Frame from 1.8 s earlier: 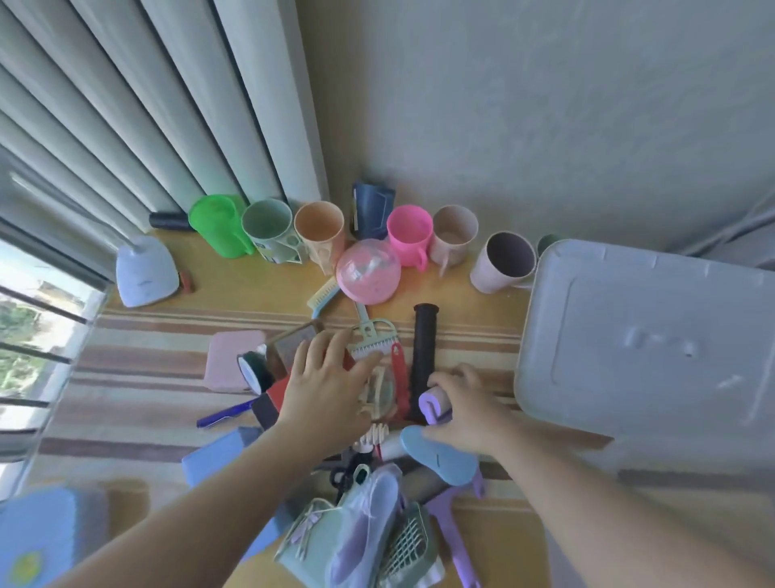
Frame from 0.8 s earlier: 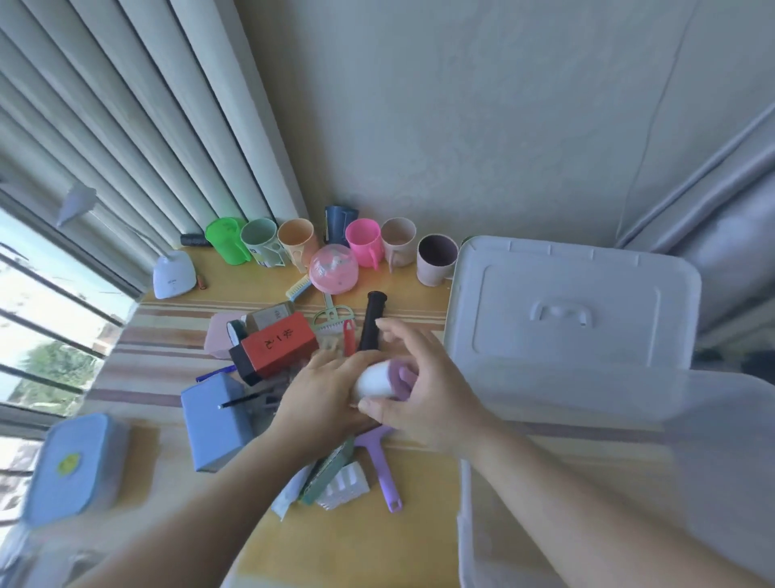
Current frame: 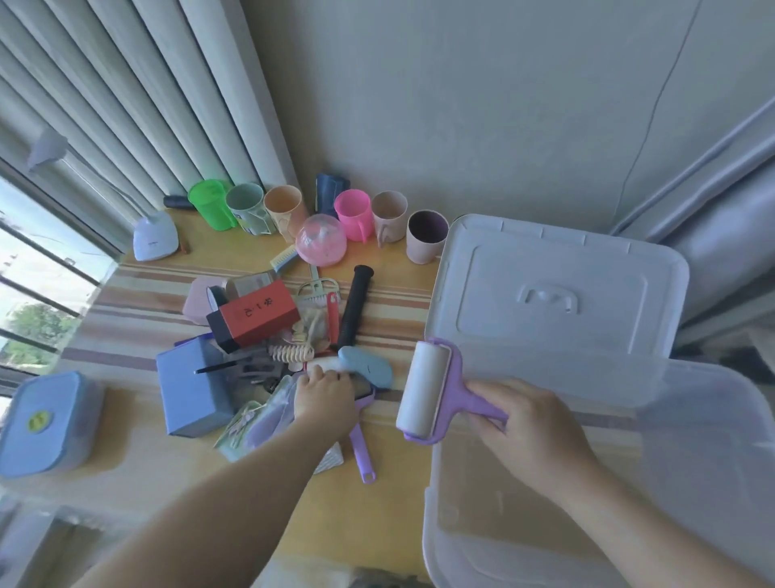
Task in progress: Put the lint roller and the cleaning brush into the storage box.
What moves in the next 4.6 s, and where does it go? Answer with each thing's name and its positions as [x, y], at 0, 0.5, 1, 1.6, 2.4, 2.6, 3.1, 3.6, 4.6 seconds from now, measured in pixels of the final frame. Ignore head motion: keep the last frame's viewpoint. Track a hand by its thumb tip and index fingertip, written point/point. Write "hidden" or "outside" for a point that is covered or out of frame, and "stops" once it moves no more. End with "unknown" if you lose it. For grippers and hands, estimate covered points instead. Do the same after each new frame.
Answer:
purple lint roller with white roll: [438, 392] [514, 424] [471, 415] [539, 453] [477, 423] [466, 419] [486, 425] stops
purple lint roller with brownish roll: [356, 412] [386, 343] [470, 412] [499, 505] [474, 491] stops
dark green slotted tray: [304, 440] [304, 440] [304, 440] [304, 440] [304, 440] [304, 440] [304, 440] [334, 374] [582, 503]
white lattice plastic piece: [329, 458] [329, 458] [329, 458] [329, 458] [329, 458] [329, 458] [329, 458] [329, 458] [540, 428]
left hand: [350, 407]/[343, 392] [400, 343]/[380, 327] [455, 434]/[483, 359] [513, 470]/[518, 445] [469, 448]/[476, 418] [368, 444]/[368, 406] [277, 460]/[269, 452] [274, 402]/[292, 399] [546, 434]/[541, 388]
right hand: [473, 420]/[463, 399] [550, 457]/[543, 450] [491, 429]/[484, 423] [528, 503]/[522, 507] [531, 458]/[514, 443] [525, 444]/[514, 430] [318, 436]/[291, 399] [339, 408]/[331, 339] [620, 520]/[587, 467]

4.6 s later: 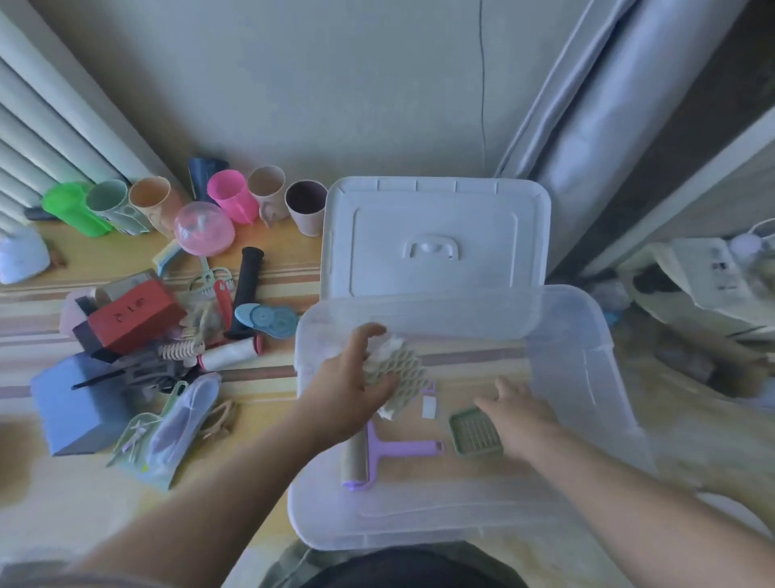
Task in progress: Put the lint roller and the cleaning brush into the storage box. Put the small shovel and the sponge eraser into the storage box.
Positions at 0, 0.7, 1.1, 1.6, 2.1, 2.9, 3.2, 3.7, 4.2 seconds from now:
dark green slotted tray: [476, 432] [478, 451] stops
white lattice plastic piece: [395, 373] [458, 418] [482, 401] [477, 405] stops
bag of pastel spoons: [183, 421] [183, 421] [183, 421] [183, 421] [184, 418] [203, 401] [224, 400] [218, 379] [421, 370]
small light green dustpan: [145, 451] [145, 451] [145, 451] [145, 451] [145, 451] [145, 451] [193, 447] [189, 388] [316, 331]
left hand: [395, 378]/[387, 337] [465, 396]/[453, 378] [431, 453]/[436, 409] [321, 365]/[324, 333] [173, 450]/[157, 424] [132, 411]/[143, 403] [186, 472]/[149, 403] [188, 423]/[149, 365] [319, 378]/[296, 295]
right hand: [501, 439]/[475, 399] [467, 436]/[450, 381] [488, 424]/[478, 374] [394, 335]/[395, 307] [196, 401]/[179, 380] [211, 405]/[204, 388] [237, 409]/[231, 394] [233, 389]/[224, 369] [442, 387]/[442, 363]

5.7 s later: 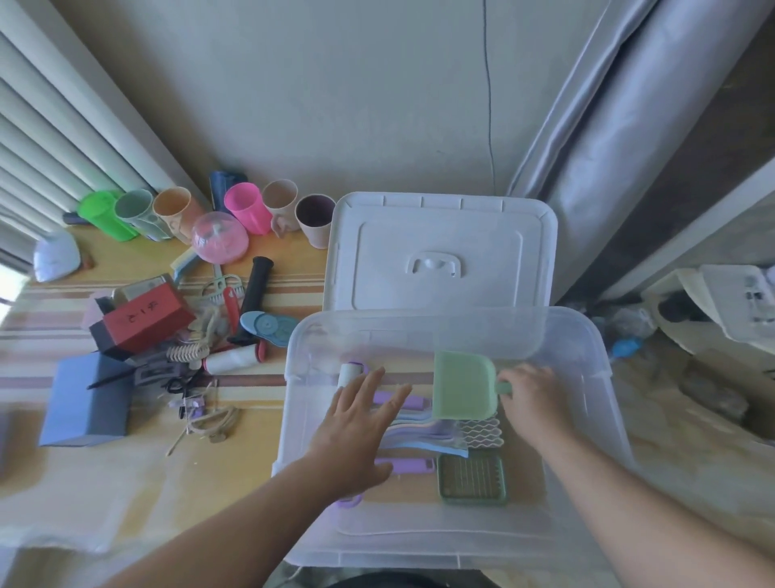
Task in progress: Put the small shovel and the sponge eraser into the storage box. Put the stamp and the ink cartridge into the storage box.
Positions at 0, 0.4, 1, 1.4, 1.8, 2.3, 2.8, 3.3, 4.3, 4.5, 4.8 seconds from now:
red and black box: [143, 320] [143, 320] [143, 320] [134, 323] [128, 338] [216, 336] [190, 329] [460, 457] [532, 485] stops
brown jar with black lid: [136, 291] [136, 291] [136, 291] [136, 291] [136, 291] [150, 294] [126, 284] [371, 385] [407, 466] [389, 474] [411, 486]
left hand: [396, 457]/[406, 379] [381, 449]/[387, 380] [99, 403]/[90, 365] [116, 357]/[104, 308] [100, 357]/[94, 317] [143, 318]/[135, 278] [111, 315]/[104, 276] [339, 421]/[358, 359] [403, 507]/[424, 433] [377, 509]/[386, 448] [374, 510]/[388, 473]
right hand: [506, 395]/[500, 379] [462, 415]/[457, 365] [168, 363]/[155, 322] [166, 329]/[130, 284] [158, 349]/[141, 309] [227, 358]/[230, 316] [209, 357]/[206, 302] [485, 497]/[473, 432] [416, 508]/[416, 445] [404, 513]/[394, 455] [436, 494]/[424, 471]

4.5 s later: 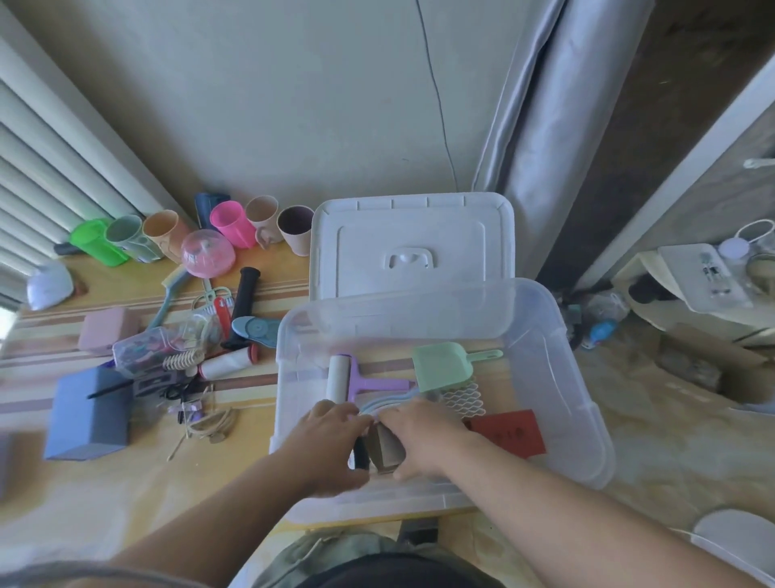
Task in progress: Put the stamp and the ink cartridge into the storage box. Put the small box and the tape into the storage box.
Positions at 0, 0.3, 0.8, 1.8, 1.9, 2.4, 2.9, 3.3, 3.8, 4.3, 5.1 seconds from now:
brown jar with black lid: [380, 446] [404, 457] stops
small clear square box of clips: [143, 350] [143, 350] [143, 350] [143, 350] [150, 340] [118, 334] [181, 304] [361, 350] [406, 376] [401, 380] [417, 380]
clear round plastic tub: [195, 332] [195, 332] [195, 332] [195, 332] [193, 339] [182, 324] [269, 310] [396, 406] [486, 371] [481, 383] [501, 386]
left hand: [370, 471]/[374, 419] [368, 475]/[379, 444] [250, 361]/[257, 346] [135, 369]/[143, 334] [136, 367]/[137, 327] [119, 359]/[103, 314] [199, 344]/[164, 274] [370, 392]/[356, 302] [424, 416]/[404, 321] [426, 419]/[402, 336] [398, 428]/[397, 373]
right hand: [396, 477]/[383, 427] [425, 458]/[413, 441] [331, 367]/[323, 320] [208, 325]/[161, 309] [211, 329]/[157, 316] [155, 345]/[158, 292] [232, 348]/[253, 282] [372, 435]/[370, 352] [483, 403]/[500, 361] [507, 400]/[477, 356] [429, 409]/[420, 346]

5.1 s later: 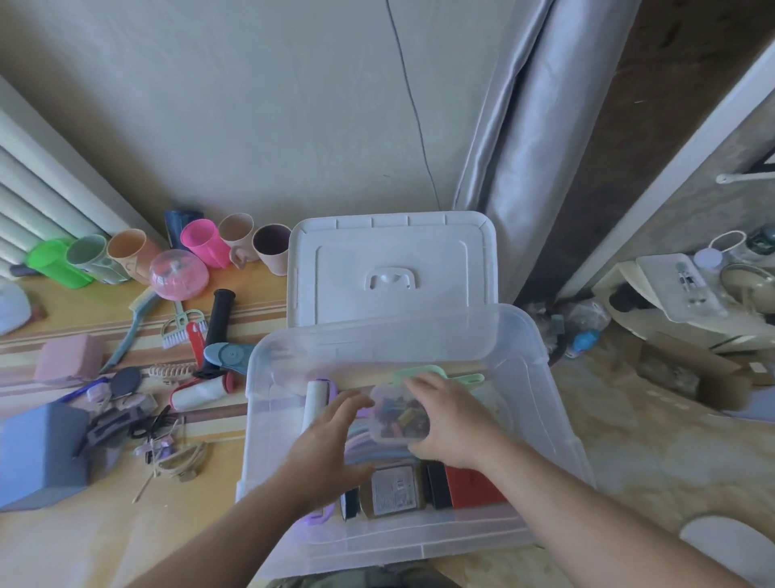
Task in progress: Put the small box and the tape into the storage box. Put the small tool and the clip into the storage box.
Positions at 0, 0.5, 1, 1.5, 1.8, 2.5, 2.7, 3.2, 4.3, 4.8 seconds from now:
small clear square box of clips: [398, 413] [355, 390] [365, 383] stops
blue oval plastic tool: [228, 356] [228, 356] [228, 356] [228, 356] [214, 356] [198, 364] [184, 372] [330, 376] [363, 436] [337, 441]
beige hair claw clip: [171, 372] [171, 372] [171, 372] [171, 372] [171, 372] [180, 374] [164, 366] [228, 365] [342, 408] [319, 391]
left hand: [378, 470]/[377, 410] [340, 475]/[353, 446] [322, 445]/[333, 413] [166, 401]/[169, 376] [145, 409]/[162, 386] [156, 387]/[176, 365] [149, 379]/[159, 355] [215, 380]/[223, 343] [332, 417]/[326, 408] [285, 442]/[288, 429]
right hand: [412, 445]/[401, 376] [378, 410]/[366, 377] [377, 408]/[385, 355] [203, 369]/[191, 339] [219, 368]/[214, 331] [166, 380]/[193, 343] [147, 389]/[178, 354] [302, 402]/[319, 358] [348, 444]/[339, 407] [296, 400]/[333, 402]

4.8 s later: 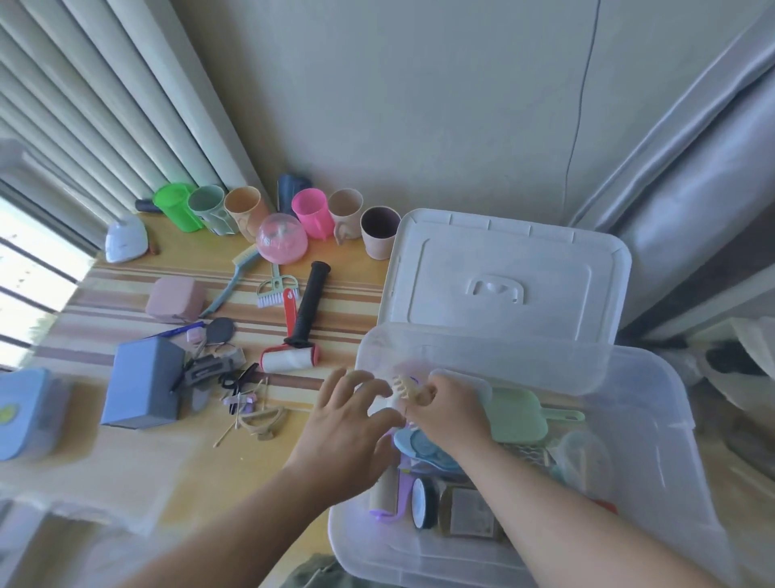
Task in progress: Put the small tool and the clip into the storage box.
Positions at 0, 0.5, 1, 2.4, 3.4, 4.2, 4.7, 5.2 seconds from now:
beige hair claw clip: [411, 389] [392, 387] hidden [393, 391] [393, 391] [393, 391] hidden hidden
black tube handle: [309, 303] [309, 303] [307, 299] [425, 322] [495, 470] stops
small red lint roller: [289, 353] [289, 353] [289, 353] [304, 303] [509, 425] [583, 422] [553, 407] [506, 385]
left hand: [388, 440]/[392, 428] [330, 399]/[339, 378] [271, 369]/[278, 345] [282, 332]/[275, 313] [481, 457]/[471, 441] [475, 461]/[494, 445] [426, 425]/[439, 411] [230, 336]/[239, 321]
right hand: [395, 396]/[429, 407] [404, 372]/[397, 363] [294, 345]/[286, 313] [452, 383]/[443, 349] [522, 468]/[536, 395] [590, 441]/[601, 403] [554, 429]/[548, 404] [312, 318]/[305, 293]

